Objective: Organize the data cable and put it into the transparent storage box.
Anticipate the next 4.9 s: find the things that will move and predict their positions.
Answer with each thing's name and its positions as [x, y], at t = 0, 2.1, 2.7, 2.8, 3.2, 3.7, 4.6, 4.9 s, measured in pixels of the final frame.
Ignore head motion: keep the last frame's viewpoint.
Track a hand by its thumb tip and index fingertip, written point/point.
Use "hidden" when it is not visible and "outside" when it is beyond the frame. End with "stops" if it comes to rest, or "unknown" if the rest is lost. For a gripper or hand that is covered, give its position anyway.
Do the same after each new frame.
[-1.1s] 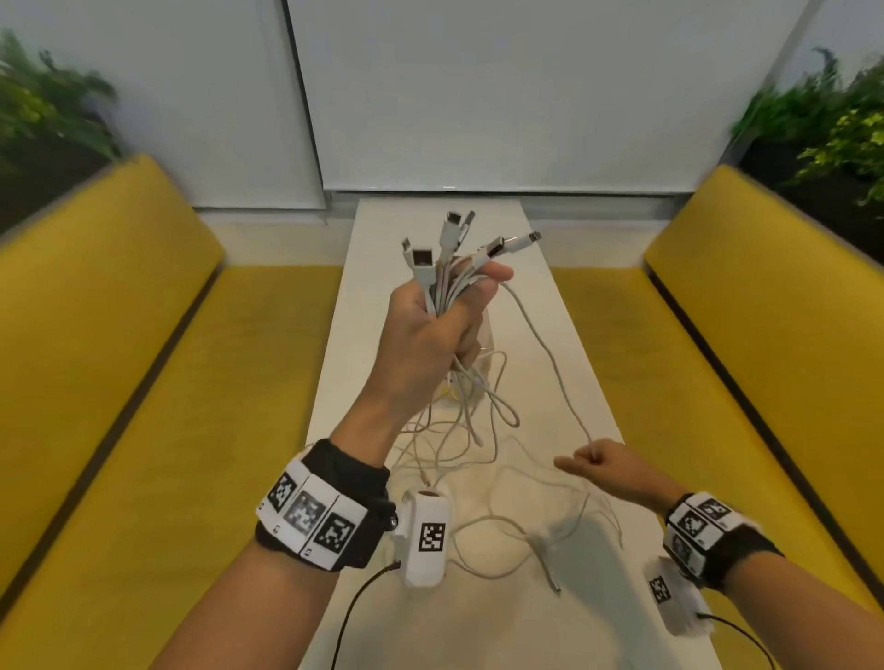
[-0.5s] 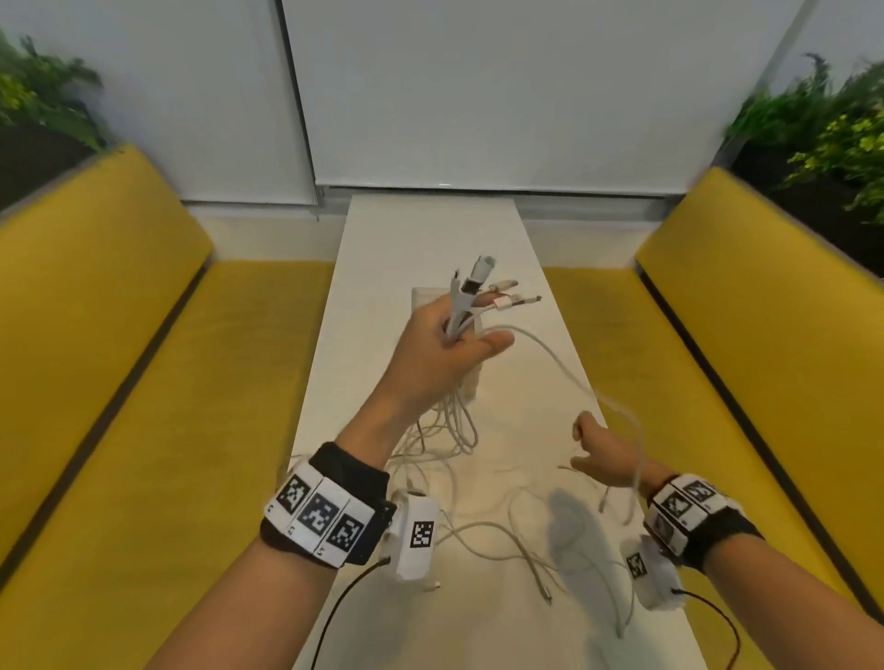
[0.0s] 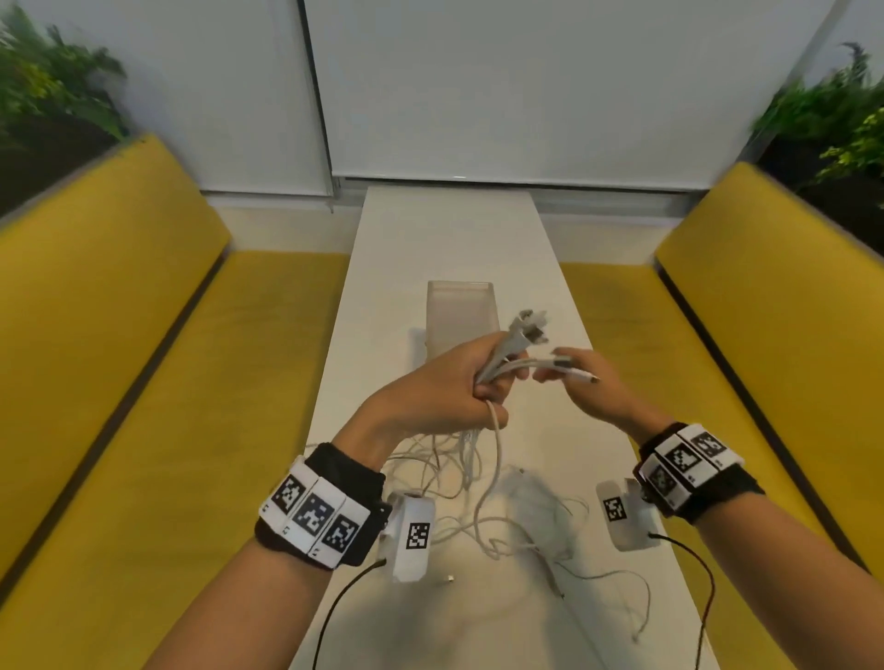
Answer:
bundle of white data cables: [477, 421] [529, 363] [517, 399] [519, 392] [527, 383] [537, 366] [525, 353] [551, 334]
left hand: [505, 416]/[528, 376] [572, 330]/[547, 306] [537, 391]/[560, 332] [550, 365]/[548, 316] [555, 348]/[550, 301] [576, 237]/[547, 279] [564, 220]/[491, 281] [561, 226]/[568, 292]
right hand: [562, 381]/[539, 385] [560, 458]/[572, 452] [611, 259]/[551, 297] [630, 271]/[534, 315] [538, 354]/[523, 321] [551, 330]/[529, 270] [511, 416]/[546, 440] [525, 368]/[562, 382]

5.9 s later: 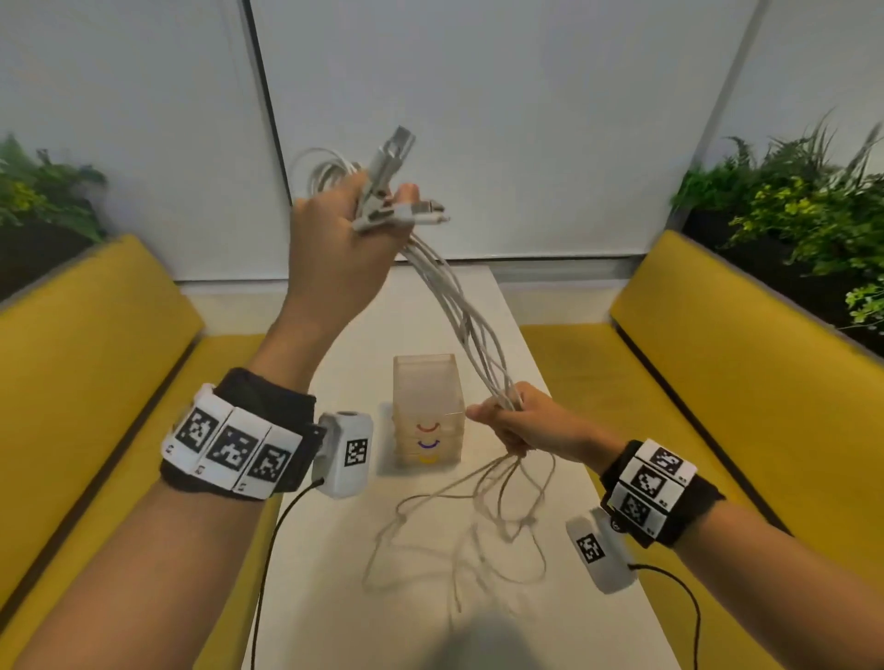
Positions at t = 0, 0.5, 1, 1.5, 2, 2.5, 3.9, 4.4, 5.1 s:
bundle of white data cables: [456, 304] [422, 273] [479, 376] [445, 304] [419, 272] [488, 425] [438, 374] [438, 379] [442, 388]
left hand: [409, 185]/[396, 218] [308, 104]/[306, 130] [481, 294]/[476, 299] [386, 189]/[386, 218] [324, 102]/[326, 139] [498, 373]/[498, 374] [424, 263]/[433, 312] [410, 265]/[438, 275] [448, 261]/[415, 313]
right hand: [469, 410]/[511, 432] [509, 460]/[553, 466] [486, 391]/[471, 327] [464, 405]/[503, 422] [514, 487]/[528, 473] [484, 424]/[458, 377] [423, 372]/[434, 406] [431, 381]/[440, 420] [426, 409]/[444, 435]

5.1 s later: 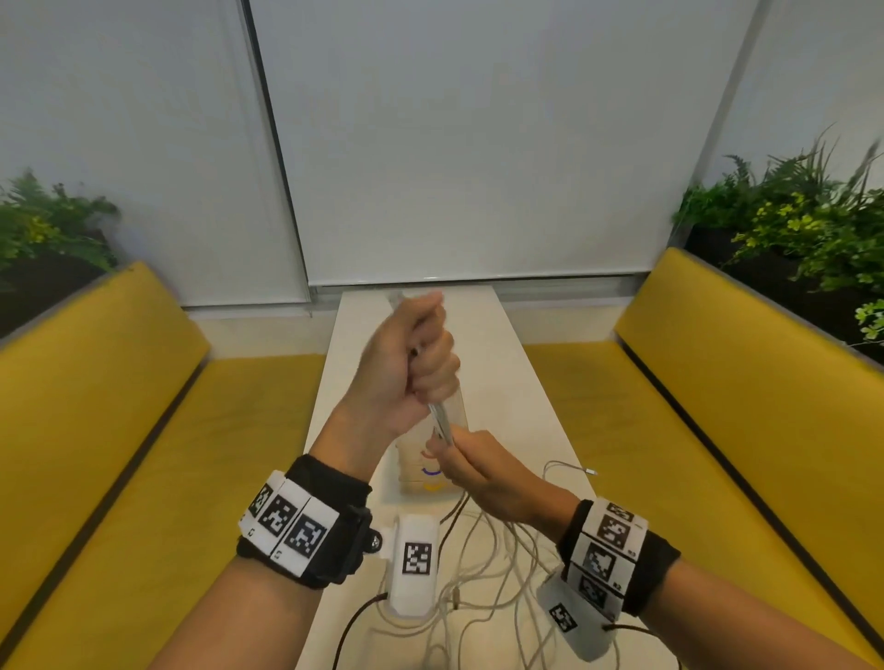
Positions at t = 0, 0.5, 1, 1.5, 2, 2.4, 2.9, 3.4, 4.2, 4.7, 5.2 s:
bundle of white data cables: [442, 421] [506, 494] [526, 475] [460, 438] [453, 403] [448, 401] [494, 472] [470, 466] [456, 420] [450, 398] [445, 392]
left hand: [445, 295]/[413, 347] [510, 458]/[455, 493] [475, 398]/[472, 447] [428, 349]/[462, 379] [438, 318]/[466, 374] [451, 322]/[458, 384] [515, 453]/[481, 490] [512, 524]/[453, 529] [468, 413]/[460, 459] [430, 358]/[475, 379] [428, 326]/[487, 347]
right hand: [428, 441]/[446, 468] [465, 455]/[470, 464] [466, 384]/[478, 421] [450, 395]/[453, 417] [441, 440]/[437, 439] [433, 442]/[453, 469] [486, 473]/[495, 477] [475, 430]/[486, 448] [466, 393]/[472, 428] [450, 404]/[440, 418] [442, 440]/[442, 471]

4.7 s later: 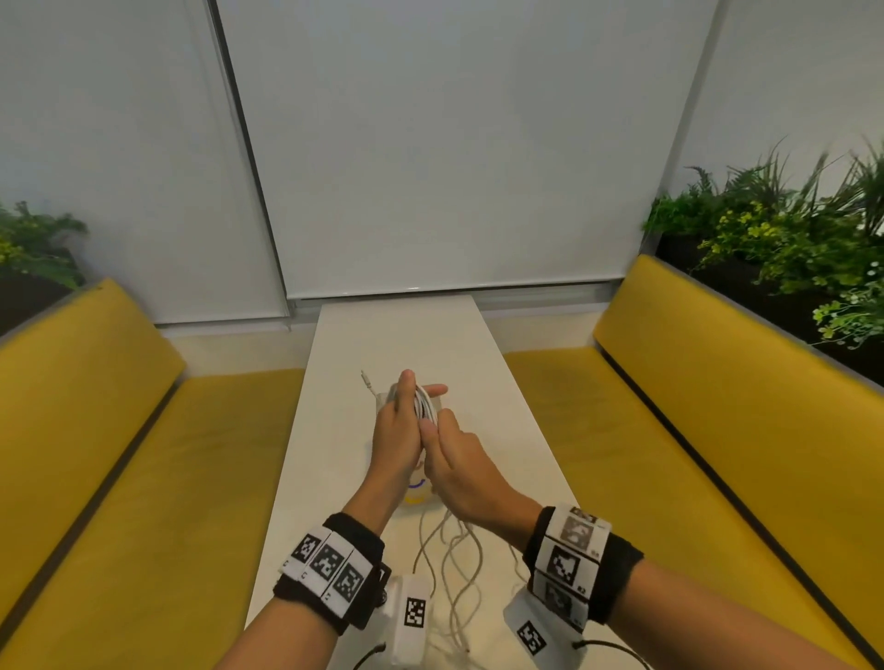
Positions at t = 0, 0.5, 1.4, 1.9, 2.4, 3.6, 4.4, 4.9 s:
bundle of white data cables: [424, 410] [418, 404] [441, 493] [445, 463] [443, 446] [419, 434] [395, 413] [404, 405]
left hand: [404, 371]/[449, 390] [399, 339]/[458, 358] [481, 487]/[440, 533] [468, 468]/[434, 502] [456, 440]/[448, 467] [426, 396]/[448, 398] [400, 358]/[404, 401] [409, 361]/[413, 395]
right hand: [424, 416]/[415, 431] [416, 453]/[417, 484] [451, 439]/[453, 475] [444, 447]/[441, 455] [434, 422]/[419, 462] [426, 404]/[418, 400] [414, 459]/[383, 448] [387, 456]/[407, 461]

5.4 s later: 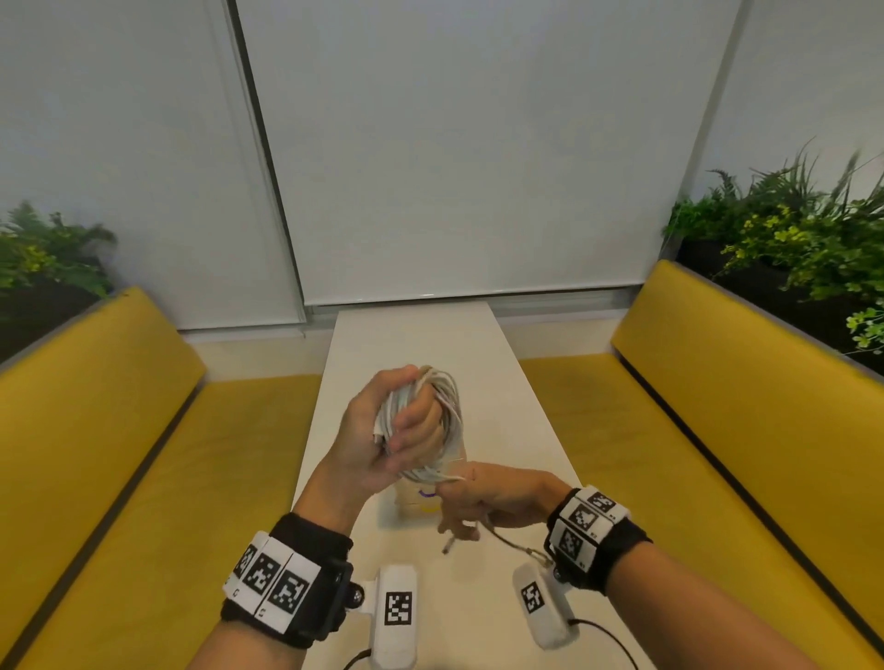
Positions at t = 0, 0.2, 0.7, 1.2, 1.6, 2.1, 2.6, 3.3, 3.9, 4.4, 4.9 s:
bundle of white data cables: [421, 421] [434, 479] [484, 525] [463, 460] [466, 440] [472, 440] [494, 416] [450, 430] [425, 454] [422, 448] [404, 480]
left hand: [430, 372]/[410, 425] [464, 440]/[426, 495] [498, 558]/[461, 572] [495, 516]/[479, 497] [483, 494]/[481, 467] [470, 432]/[474, 432] [477, 472]/[480, 467] [432, 416]/[447, 426] [408, 432]/[407, 447] [403, 432]/[390, 445] [386, 456]/[394, 474]
right hand: [421, 491]/[451, 518] [454, 493]/[461, 500] [409, 480]/[422, 526] [468, 450]/[456, 437] [478, 424]/[473, 407] [494, 434]/[494, 406] [514, 415]/[523, 392] [451, 442]/[471, 415] [447, 459]/[439, 447] [439, 457]/[436, 437] [469, 458]/[433, 476]

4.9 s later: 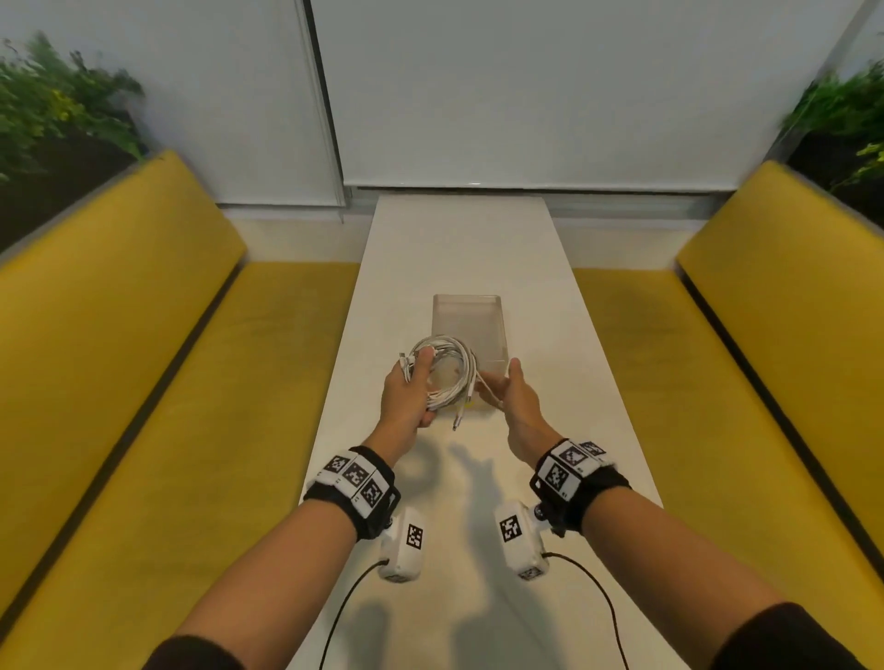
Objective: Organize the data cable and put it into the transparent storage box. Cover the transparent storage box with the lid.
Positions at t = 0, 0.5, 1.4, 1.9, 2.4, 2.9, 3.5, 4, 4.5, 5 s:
bundle of white data cables: [443, 373] [415, 395] [424, 362] [481, 364] [493, 395] [487, 388] [483, 388] [478, 379] stops
transparent storage box drawer: [472, 406] [465, 392] [475, 381] [482, 393] [490, 395] stops
left hand: [427, 348]/[433, 367] [404, 370]/[407, 391] [425, 343]/[404, 343] [472, 376]/[468, 351] [455, 417]/[468, 400] [470, 408]/[474, 387] [493, 409]/[499, 382] [483, 397]/[478, 379] [479, 405]/[490, 381] [469, 387]/[473, 386]
right hand: [516, 360]/[473, 373] [468, 385]/[456, 392] [468, 401]/[469, 398] [476, 417]/[475, 412] [479, 423]/[476, 412] [478, 420]/[476, 409] [479, 425]/[476, 413] [477, 427]/[474, 414] [489, 431]/[485, 415] [478, 425]/[476, 409]

